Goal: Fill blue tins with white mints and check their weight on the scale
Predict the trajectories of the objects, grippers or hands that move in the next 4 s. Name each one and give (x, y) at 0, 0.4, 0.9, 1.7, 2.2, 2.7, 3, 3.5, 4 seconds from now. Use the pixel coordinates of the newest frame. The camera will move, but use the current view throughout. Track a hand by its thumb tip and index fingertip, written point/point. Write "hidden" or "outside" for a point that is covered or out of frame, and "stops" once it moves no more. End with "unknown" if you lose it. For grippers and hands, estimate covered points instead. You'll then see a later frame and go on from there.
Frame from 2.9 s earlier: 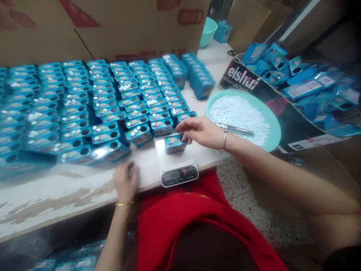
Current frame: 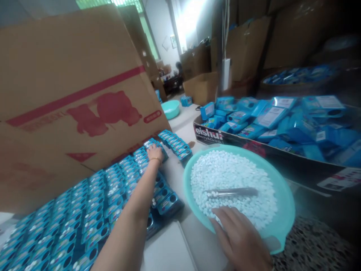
blue mint tin: (161, 154) (155, 176) (161, 268) stops
left hand: (163, 153)/(163, 151) (157, 180)/(153, 177) outside/(158, 255) outside outside outside outside outside outside
right hand: (215, 221)/(210, 214) (215, 222)/(214, 213) (219, 215)/(219, 203) (233, 214)/(233, 206) (219, 198)/(218, 196) (162, 266)/(158, 265) (158, 262)/(154, 269) outside/(202, 258) (196, 228)/(196, 211)

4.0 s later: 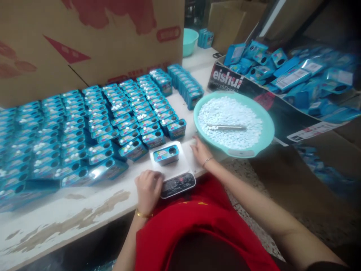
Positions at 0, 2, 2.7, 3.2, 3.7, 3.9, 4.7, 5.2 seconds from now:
blue mint tin: (166, 155) hidden (171, 87) (173, 90) stops
blue mint tin: hidden (172, 78) (165, 78) (162, 78) (164, 65) (161, 74) (168, 154) (168, 154)
right hand: (192, 145)/(193, 137) (199, 152)/(196, 151) unknown

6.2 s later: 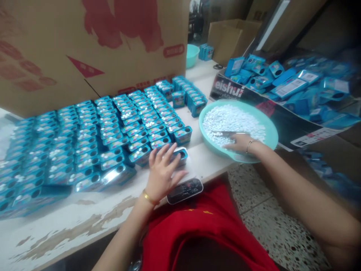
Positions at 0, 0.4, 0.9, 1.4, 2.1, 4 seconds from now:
blue mint tin: hidden hidden hidden hidden (161, 97) (168, 80)
left hand: (185, 171)/(183, 157) (157, 175)/(158, 165) (156, 191)/(154, 185) (155, 190)/(153, 185) (156, 190)/(154, 185) (168, 76)/(169, 75)
right hand: (225, 145)/(230, 142) (226, 141)/(223, 143) (193, 145)/(193, 146) (179, 150)/(178, 153) (186, 151)/(190, 151) (237, 136)/(231, 140)

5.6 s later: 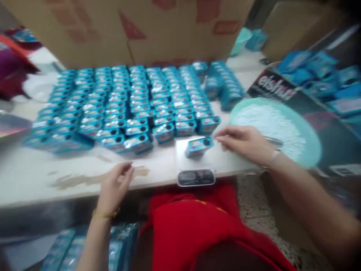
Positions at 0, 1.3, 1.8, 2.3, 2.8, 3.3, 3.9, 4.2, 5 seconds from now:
left hand: (135, 169)/(134, 164) (142, 170)/(141, 165) (144, 167)/(141, 162) (144, 166)/(141, 162) (145, 166)/(142, 162) (145, 166)/(143, 162) (145, 166)/(142, 161) (145, 166)/(142, 161) (164, 156)/(160, 148)
right hand: (218, 138)/(217, 141) (264, 138)/(263, 138) (241, 129)/(242, 127) (206, 140)/(205, 138) (213, 130)/(208, 130) (254, 148)/(254, 149) (214, 136)/(212, 137) (211, 135)/(206, 137) (288, 141)/(292, 137)

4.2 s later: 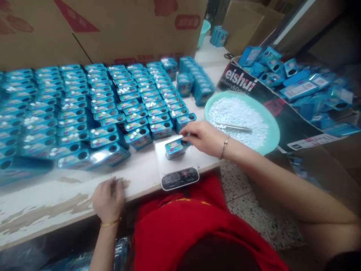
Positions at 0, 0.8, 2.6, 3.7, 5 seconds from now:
blue mint tin: (169, 67) (169, 67) (178, 50) (179, 146) (179, 146)
left hand: (121, 182)/(117, 177) (138, 168)/(132, 160) (178, 42)/(173, 42) (150, 163)/(147, 160) (139, 171)/(137, 162)
right hand: (184, 138)/(180, 140) (251, 131)/(253, 127) (245, 130)/(235, 131) (182, 140)/(181, 141) (232, 133)/(233, 132)

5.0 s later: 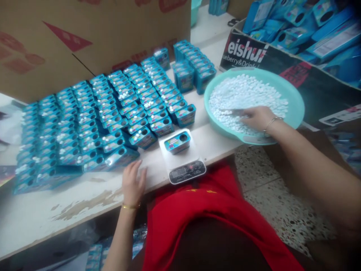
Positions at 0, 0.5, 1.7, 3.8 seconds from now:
blue mint tin: (162, 58) (162, 58) (162, 58) (160, 22)
left hand: (146, 169)/(143, 161) (149, 172)/(145, 165) (148, 172)/(146, 166) (159, 25)/(151, 22)
right hand: (240, 118)/(243, 117) (189, 125)/(185, 125) (192, 127)/(193, 125) unknown

